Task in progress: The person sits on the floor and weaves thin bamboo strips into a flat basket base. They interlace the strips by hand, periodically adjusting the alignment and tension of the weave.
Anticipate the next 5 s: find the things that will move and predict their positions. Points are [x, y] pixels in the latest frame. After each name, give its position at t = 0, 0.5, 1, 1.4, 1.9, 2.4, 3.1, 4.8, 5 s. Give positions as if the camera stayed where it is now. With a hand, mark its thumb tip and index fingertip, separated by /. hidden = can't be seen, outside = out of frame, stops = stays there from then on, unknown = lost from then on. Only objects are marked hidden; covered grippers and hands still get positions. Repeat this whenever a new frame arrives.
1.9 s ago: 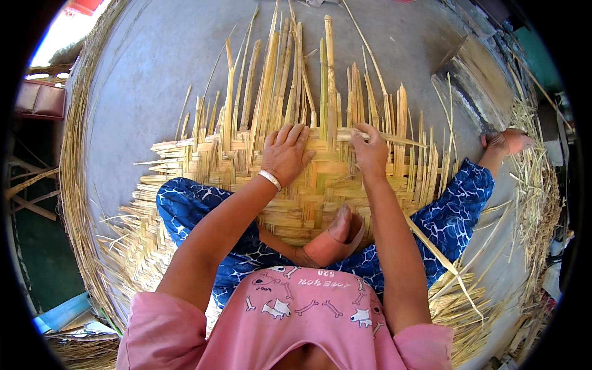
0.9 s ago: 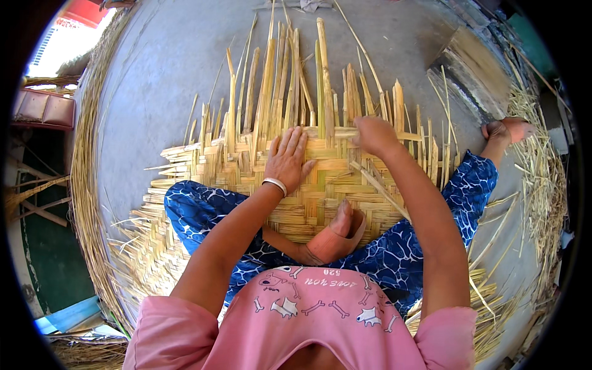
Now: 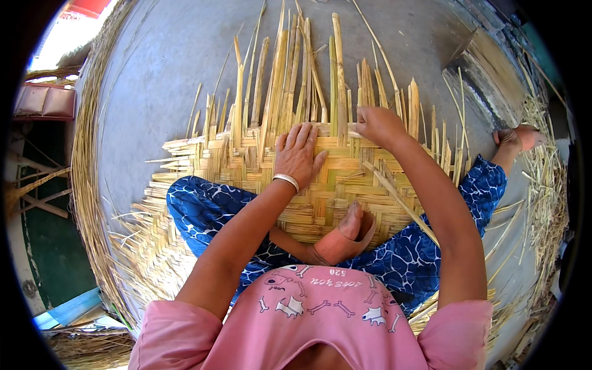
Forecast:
short flat bamboo strip: [363, 129] [374, 132] [378, 110] [362, 100] [358, 101] [364, 107] [370, 137] hidden hidden
long tapering bamboo strip: [421, 223] [421, 223] [421, 223] [421, 223] [421, 223] [421, 223] [421, 223] [262, 159] hidden
left hand: [325, 152]/[313, 127] [353, 139]/[354, 124] [370, 129]/[359, 126] [362, 120]/[350, 128] [359, 119]/[351, 127] [371, 133]/[362, 130] [368, 155]/[364, 134] [357, 104]/[358, 102] [148, 42]/[154, 41]
right hand: [357, 128]/[365, 125] [385, 133]/[393, 130] [405, 130]/[413, 122] [377, 98]/[385, 97] [376, 102]/[379, 103] [379, 112]/[378, 104] [393, 123]/[392, 118] [88, 344]/[69, 319] unknown

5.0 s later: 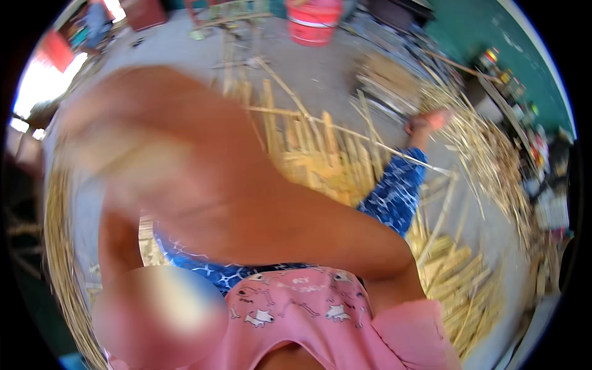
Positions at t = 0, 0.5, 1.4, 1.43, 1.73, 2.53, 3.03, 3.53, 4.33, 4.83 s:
long tapering bamboo strip: [254, 109] [83, 130] [183, 238] [182, 238] [185, 239] [213, 264] [214, 264] [208, 257] [218, 248] [233, 237]
right hand: [114, 176]/[99, 138] [318, 117]/[298, 116] [283, 166]/[278, 167] [281, 167]/[277, 168] [283, 167]/[281, 165] [270, 184]/[268, 180] [272, 186]/[274, 186] [287, 172]/[287, 170] [287, 174]/[288, 173] [267, 202]/[266, 202]

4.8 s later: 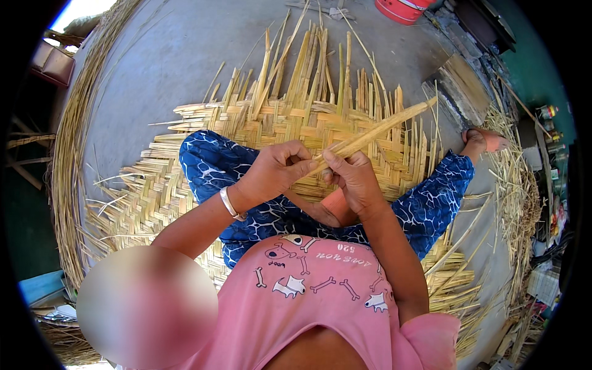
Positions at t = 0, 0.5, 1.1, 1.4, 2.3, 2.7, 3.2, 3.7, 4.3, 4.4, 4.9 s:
long tapering bamboo strip: [291, 179] [289, 177] [277, 156] [264, 147] [302, 167] [244, 146] [234, 104] [238, 129] [254, 127] stops
left hand: [313, 166]/[307, 168] [304, 169]/[295, 169] [269, 162]/[261, 159] [267, 152]/[262, 151] [320, 160]/[310, 161] [271, 139]/[263, 138] [285, 85]/[277, 86] [278, 77]/[278, 81] [285, 77]/[286, 74] [290, 78]/[292, 76] [273, 63]/[275, 64]
right hand: [331, 151]/[327, 151] [346, 137]/[343, 140] [387, 127]/[382, 132] [387, 130]/[383, 132] [354, 136]/[352, 142] [381, 126]/[380, 132] [356, 87]/[350, 90] [308, 81]/[313, 81] [305, 64]/[302, 68] stops

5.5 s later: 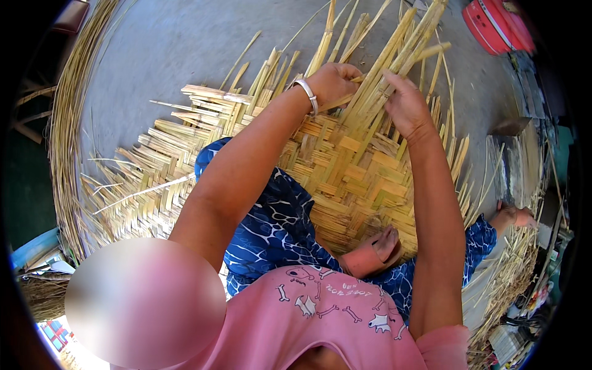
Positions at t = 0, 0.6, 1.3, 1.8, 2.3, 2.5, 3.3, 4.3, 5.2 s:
long tapering bamboo strip: [287, 125] [280, 79] [320, 103] [315, 105] [305, 109] [304, 110] [305, 113] [314, 106] [319, 107]
left hand: [358, 85]/[361, 84] [330, 101]/[325, 98] [387, 139]/[378, 128] [383, 121]/[370, 119] [383, 112]/[377, 115] [383, 113]/[377, 116] [384, 117]/[378, 118] [394, 112]/[392, 102] [401, 121]/[392, 115]
right hand: [389, 70]/[380, 65] [408, 149]/[408, 143] [412, 156]/[412, 146] [403, 117]/[409, 105] [390, 117]/[394, 117] [391, 120]/[392, 122] [397, 123]/[397, 117] [413, 148]/[413, 142] [422, 147]/[417, 139]

